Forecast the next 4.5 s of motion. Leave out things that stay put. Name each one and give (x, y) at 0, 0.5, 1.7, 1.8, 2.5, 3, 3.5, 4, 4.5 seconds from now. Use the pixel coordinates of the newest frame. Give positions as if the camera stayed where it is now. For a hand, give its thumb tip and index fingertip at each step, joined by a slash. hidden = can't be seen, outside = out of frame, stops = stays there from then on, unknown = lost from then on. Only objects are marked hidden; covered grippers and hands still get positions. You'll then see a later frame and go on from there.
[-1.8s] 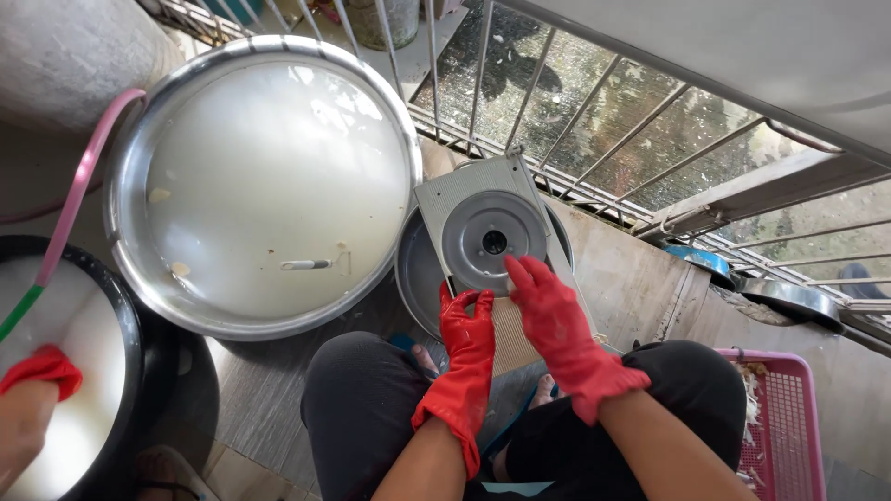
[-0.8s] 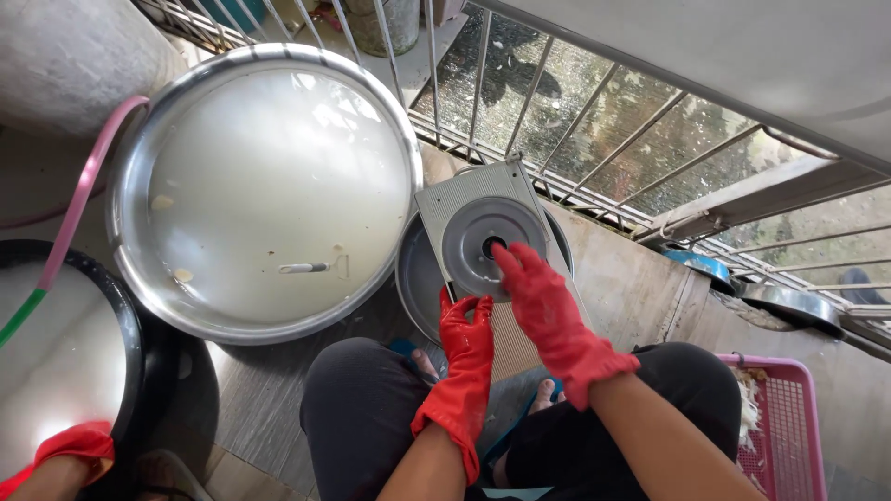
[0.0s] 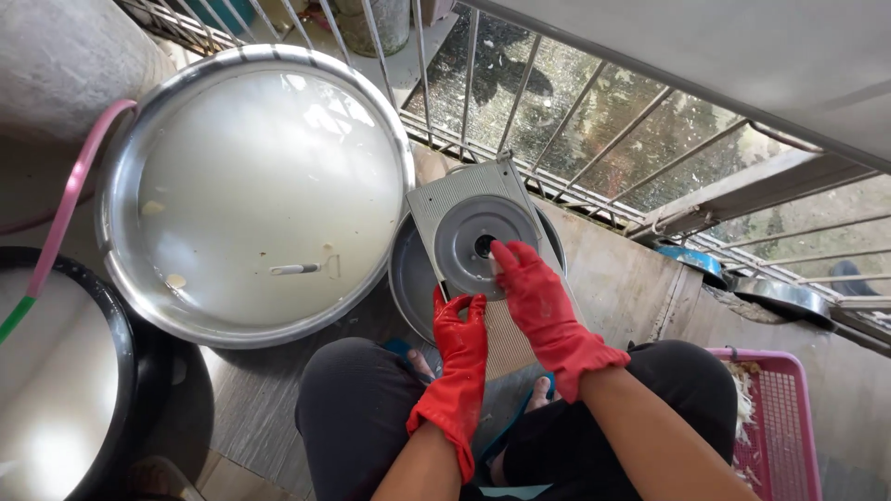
small peeled white root piece: hidden (508, 297) (490, 266) (490, 261) (504, 281) (495, 259) (496, 262) (513, 283) (516, 308)
right hand: (501, 277)/(492, 251) (506, 315)/(515, 272) (495, 280)/(490, 259) (496, 275)/(489, 255) (511, 292)/(506, 271) (500, 273)/(496, 253) (500, 274)/(494, 254) (503, 301)/(521, 273) (525, 332)/(520, 308)

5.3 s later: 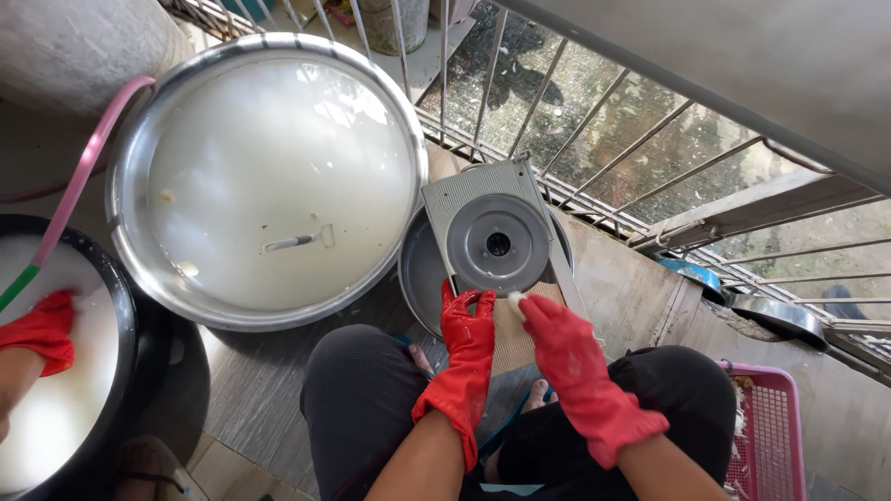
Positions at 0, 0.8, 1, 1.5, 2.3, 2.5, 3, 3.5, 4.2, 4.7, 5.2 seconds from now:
small peeled white root piece: (517, 302) (510, 296) (508, 270) (507, 288) (506, 269) (521, 296) (507, 281) (504, 268) (514, 298) (510, 278) (509, 260)
right hand: (527, 323)/(521, 305) (520, 314)/(514, 301) (512, 284)/(508, 270) (512, 303)/(509, 290) (508, 283)/(508, 271) (525, 314)/(525, 298) (509, 295)/(510, 279) (503, 286)/(503, 270) (520, 312)/(521, 297) (510, 294)/(515, 279) (508, 273)/(511, 260)

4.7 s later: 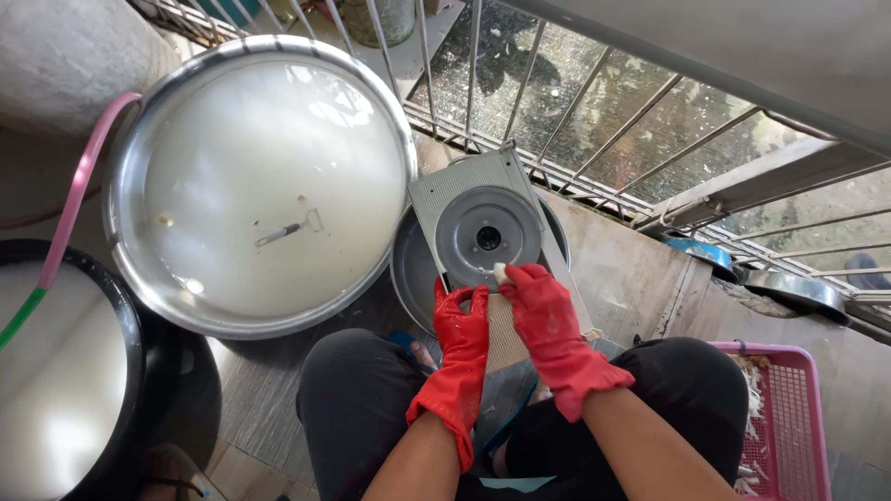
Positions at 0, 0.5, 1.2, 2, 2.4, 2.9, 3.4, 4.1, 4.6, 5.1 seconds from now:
small peeled white root piece: (501, 273) (498, 254) (502, 287) (510, 296) (512, 298) (502, 279) (498, 260) (504, 276) (503, 265) (503, 277)
right hand: (501, 288)/(506, 273) (498, 268)/(500, 254) (505, 301)/(505, 285) (515, 313)/(513, 296) (512, 314)/(515, 297) (503, 290)/(505, 274) (494, 272)/(497, 259) (507, 288)/(507, 274) (512, 257)/(513, 245) (518, 315)/(513, 303)

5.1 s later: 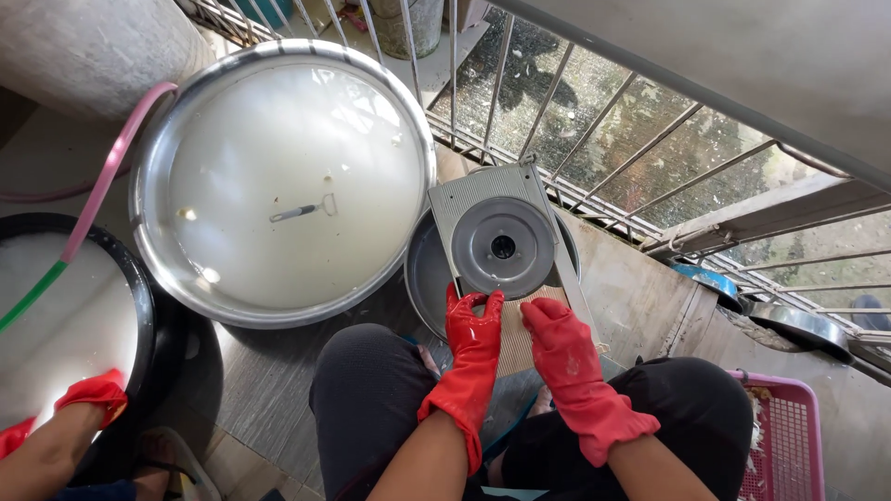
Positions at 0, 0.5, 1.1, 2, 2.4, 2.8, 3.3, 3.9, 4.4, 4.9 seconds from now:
right hand: (526, 324)/(522, 311) (520, 306)/(513, 301) (524, 309)/(519, 296) (519, 304)/(516, 295) (519, 302)/(514, 292) (518, 298)/(513, 287) (514, 283)/(512, 273) (523, 311)/(520, 299) (511, 288)/(510, 276) (507, 283)/(507, 274)

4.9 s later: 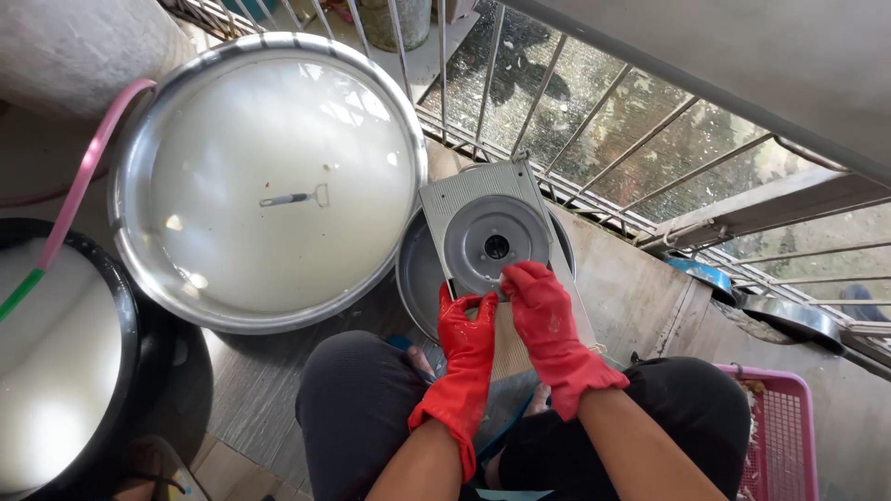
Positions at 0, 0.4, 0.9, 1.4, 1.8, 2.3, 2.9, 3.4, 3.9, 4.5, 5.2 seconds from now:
beige electric slicer with round blade: (501, 266) (501, 266) (501, 266) (501, 266) (501, 266) (501, 269) (513, 215) (513, 195) (521, 195) (521, 193) (509, 265)
small peeled white root piece: (501, 284) (522, 301) (525, 309) (390, 209) hidden hidden hidden hidden hidden hidden hidden
left hand: (493, 295)/(485, 301) (493, 295)/(484, 302) (495, 294)/(484, 299) (486, 302)/(484, 300) (483, 307)/(459, 288) (482, 304)/(443, 295) (451, 206)/(428, 215) (442, 169)/(420, 193) (425, 162)/(410, 191) (435, 162)/(421, 194) (488, 292)/(448, 262)
right hand: (502, 286)/(502, 276) (543, 299)/(546, 279) (520, 309)/(527, 292) (455, 257)/(452, 219) (586, 315)/(598, 292) (584, 315)/(582, 304) (535, 289)/(543, 268) (477, 299)/(484, 274) (477, 319)/(484, 296) (460, 305)/(470, 285) (619, 261)/(578, 256)

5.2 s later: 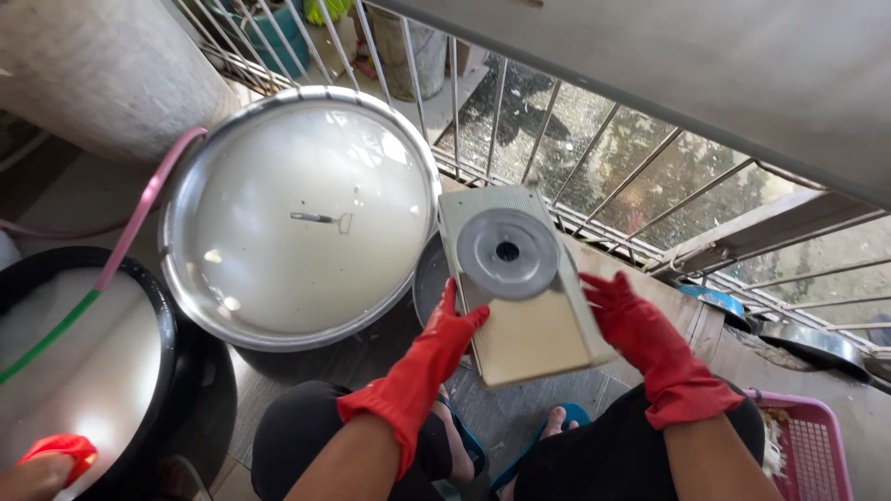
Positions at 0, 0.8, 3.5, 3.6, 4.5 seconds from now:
left hand: (496, 300)/(460, 277) (610, 437)/(610, 427) (369, 311)/(364, 300) (369, 291)/(352, 287) (509, 293)/(521, 240)
right hand: (619, 275)/(582, 273) (590, 259)/(609, 238) unknown

